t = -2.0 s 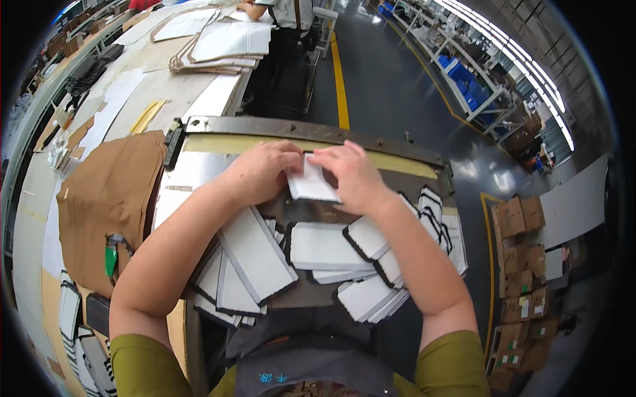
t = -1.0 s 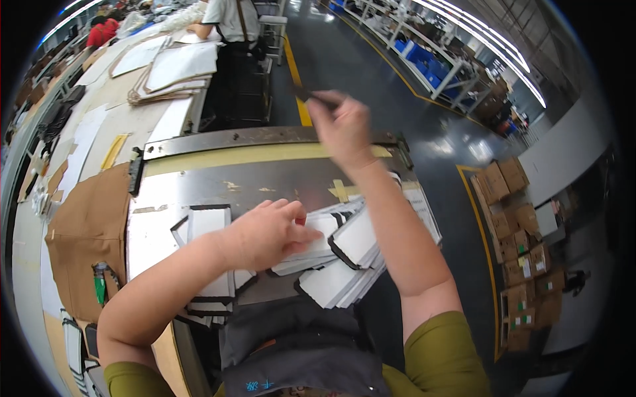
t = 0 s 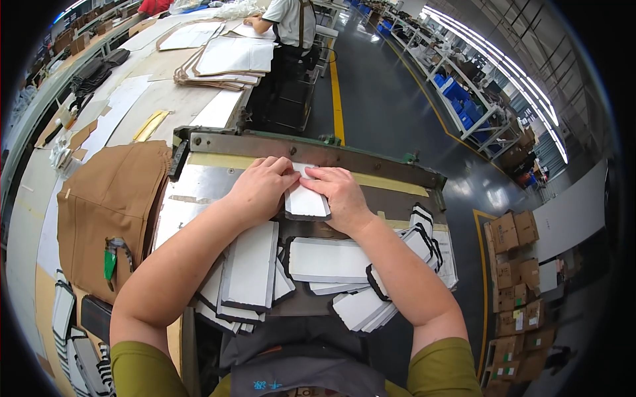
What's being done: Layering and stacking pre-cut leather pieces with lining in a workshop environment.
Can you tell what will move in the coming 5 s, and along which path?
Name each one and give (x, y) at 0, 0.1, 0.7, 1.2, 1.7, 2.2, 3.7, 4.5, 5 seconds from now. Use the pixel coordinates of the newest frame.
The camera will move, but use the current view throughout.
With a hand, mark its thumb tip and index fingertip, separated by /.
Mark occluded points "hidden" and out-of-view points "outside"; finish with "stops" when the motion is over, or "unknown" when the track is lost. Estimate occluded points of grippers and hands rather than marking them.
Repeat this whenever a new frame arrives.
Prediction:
white-lined dark leather piece: (306, 194) (306, 196) (307, 197) (308, 173) (307, 183) (305, 188) (247, 238) stops
white-lined dark leather piece: hidden hidden hidden hidden hidden hidden (384, 262) (392, 252) (396, 247)
left hand: (280, 193)/(298, 177) (280, 196)/(298, 180) (281, 194)/(296, 185) (288, 185)/(312, 163) (282, 192)/(306, 184) (275, 192)/(298, 181) (316, 293)/(341, 287) (361, 259)/(386, 246) (366, 254)/(389, 239)
right hand: (311, 199)/(303, 182) (312, 202)/(303, 183) (315, 194)/(319, 172) (323, 187)/(318, 181) (310, 206)/(303, 175) (318, 197)/(303, 174) (389, 290)/(386, 249) (371, 274)/(384, 234) (395, 263)/(389, 238)

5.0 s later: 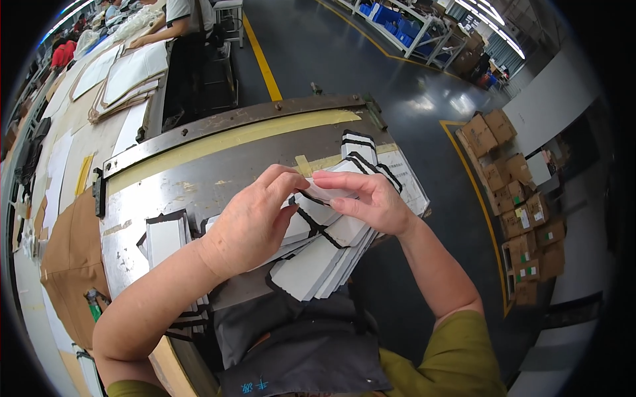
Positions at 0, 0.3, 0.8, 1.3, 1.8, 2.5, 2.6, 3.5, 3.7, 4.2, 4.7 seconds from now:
white-lined dark leather piece: (324, 191) (324, 197) (313, 193) (387, 111) (219, 171) (225, 166) (224, 165) (227, 176) (227, 175) (206, 105) (206, 161)
left hand: (289, 211)/(305, 185) (288, 210)/(300, 190) (278, 224)/(300, 213) (297, 227)/(305, 216) (203, 189)/(215, 154) (204, 181)/(213, 158) (202, 178)/(210, 156) (205, 183)/(211, 163) (204, 187)/(211, 165) (188, 149)/(165, 114) (201, 181)/(221, 162)
right hand: (332, 209)/(318, 182) (327, 218)/(313, 186) (324, 207)/(312, 187) (393, 84)/(400, 103) (231, 174)/(228, 165) (241, 173)/(221, 159) (239, 173)/(220, 156) (240, 179)/(227, 167) (239, 177)/(225, 148) (245, 120)/(255, 112) (233, 182)/(208, 149)

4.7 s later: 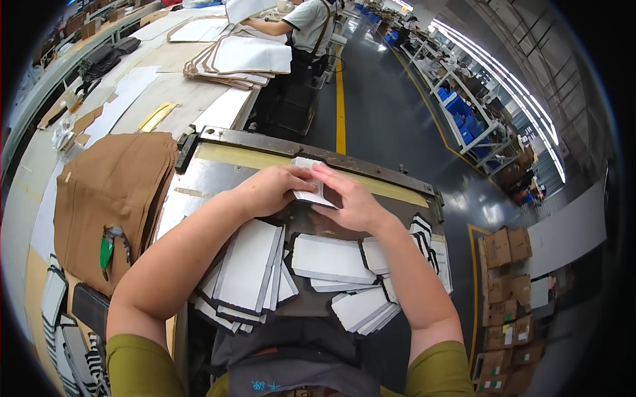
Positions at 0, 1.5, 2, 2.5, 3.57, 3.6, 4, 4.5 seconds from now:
white-lined dark leather piece: (311, 184) (298, 203) (266, 276) stops
white-lined dark leather piece: hidden (379, 252) (383, 246) (320, 178) (325, 199) (324, 199) (322, 191) (316, 190)
white-lined dark leather piece: hidden hidden hidden hidden (404, 148) (421, 149) (364, 254) (364, 254)
left hand: (288, 195)/(315, 190) (281, 190)/(297, 182) (313, 282)/(337, 277) (292, 194)/(293, 166) (302, 206)/(315, 205) (300, 207)/(313, 205) (298, 197)/(311, 196) (285, 189)/(306, 183)
right hand: (318, 211)/(312, 173) (333, 204)/(327, 171) (382, 264)/(380, 240) (323, 194)/(316, 175) (428, 148)/(413, 143) (446, 147)/(433, 140) (349, 228)/(340, 189) (330, 203)/(315, 181)

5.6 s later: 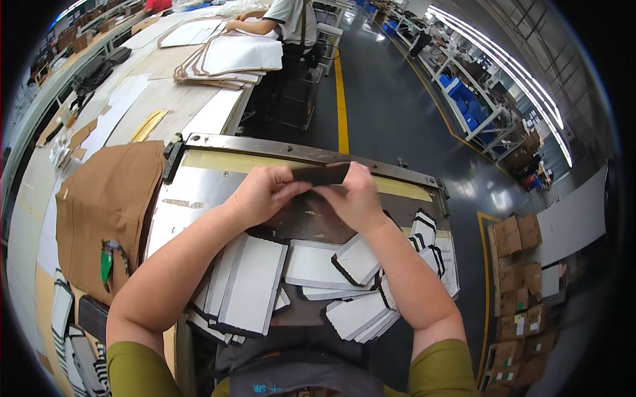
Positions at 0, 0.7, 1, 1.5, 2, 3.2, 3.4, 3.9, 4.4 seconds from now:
white-lined dark leather piece: (320, 175) (310, 176) (309, 185) (309, 185) (310, 193) (254, 285) stops
white-lined dark leather piece: (360, 258) (360, 258) (360, 258) (360, 258) (360, 258) (384, 162) (306, 197) (309, 194) (307, 199)
left hand: (299, 199)/(296, 190) (283, 198)/(306, 185) (279, 199)/(302, 188) (273, 198)/(299, 182) (278, 202)/(301, 191) (300, 210)/(311, 192) (288, 199)/(310, 166) (281, 195)/(300, 179) (278, 196)/(299, 180)
right hand: (321, 186)/(326, 176) (316, 204)/(319, 193) (308, 213)/(310, 175) (318, 202)/(307, 183) (319, 203)/(308, 191) (389, 175)/(380, 164) (311, 193)/(298, 179) (320, 202)/(306, 183) (313, 202)/(304, 184)

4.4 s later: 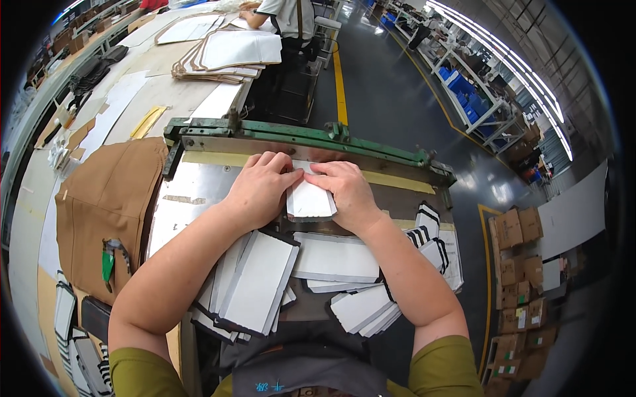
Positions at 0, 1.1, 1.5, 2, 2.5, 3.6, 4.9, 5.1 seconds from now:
white-lined dark leather piece: (310, 193) (321, 160) (309, 176) (310, 182) (306, 187) (236, 279) stops
white-lined dark plaid leather piece: (337, 257) (337, 257) (337, 257) (337, 257) (337, 257) (332, 224) (380, 156) (398, 158)
left hand: (281, 190)/(301, 173) (298, 180)/(319, 148) (287, 193)/(311, 181) (279, 187)/(302, 172) (280, 194)/(300, 178) (264, 281)/(276, 257) (345, 260)/(362, 227) (372, 261)/(368, 226)
right hand: (317, 195)/(307, 177) (329, 178)/(326, 176) (315, 202)/(310, 170) (323, 192)/(307, 169) (320, 197)/(306, 173) (345, 247)/(337, 214) (389, 150)/(385, 137) (400, 155)/(395, 141)

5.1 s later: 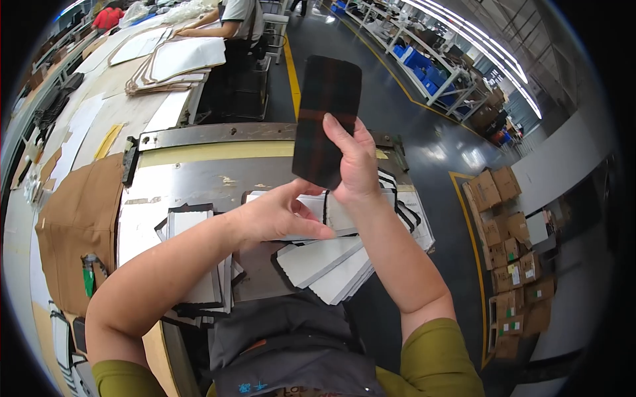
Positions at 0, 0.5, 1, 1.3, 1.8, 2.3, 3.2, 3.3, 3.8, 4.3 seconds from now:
white-lined dark plaid leather piece: (326, 121) (290, 99) (256, 175) (258, 174) (255, 178) (254, 174) (256, 162) (257, 168) (258, 172) (250, 180)
left hand: (324, 229)/(318, 198) (282, 183)/(267, 155) (235, 171)/(245, 162) (233, 171)/(245, 160) (231, 174)/(244, 162) (227, 171)/(240, 162) (232, 182)/(247, 168) (231, 171)/(244, 159) (234, 171)/(244, 159) (230, 175)/(241, 165)
right hand: (326, 118)/(322, 107) (286, 101)/(288, 89) (267, 172)/(254, 155) (270, 176)/(252, 157) (265, 176)/(251, 159) (268, 170)/(264, 151) (262, 184)/(250, 159) (266, 180)/(251, 158) (269, 168)/(253, 159) (266, 177)/(251, 165)

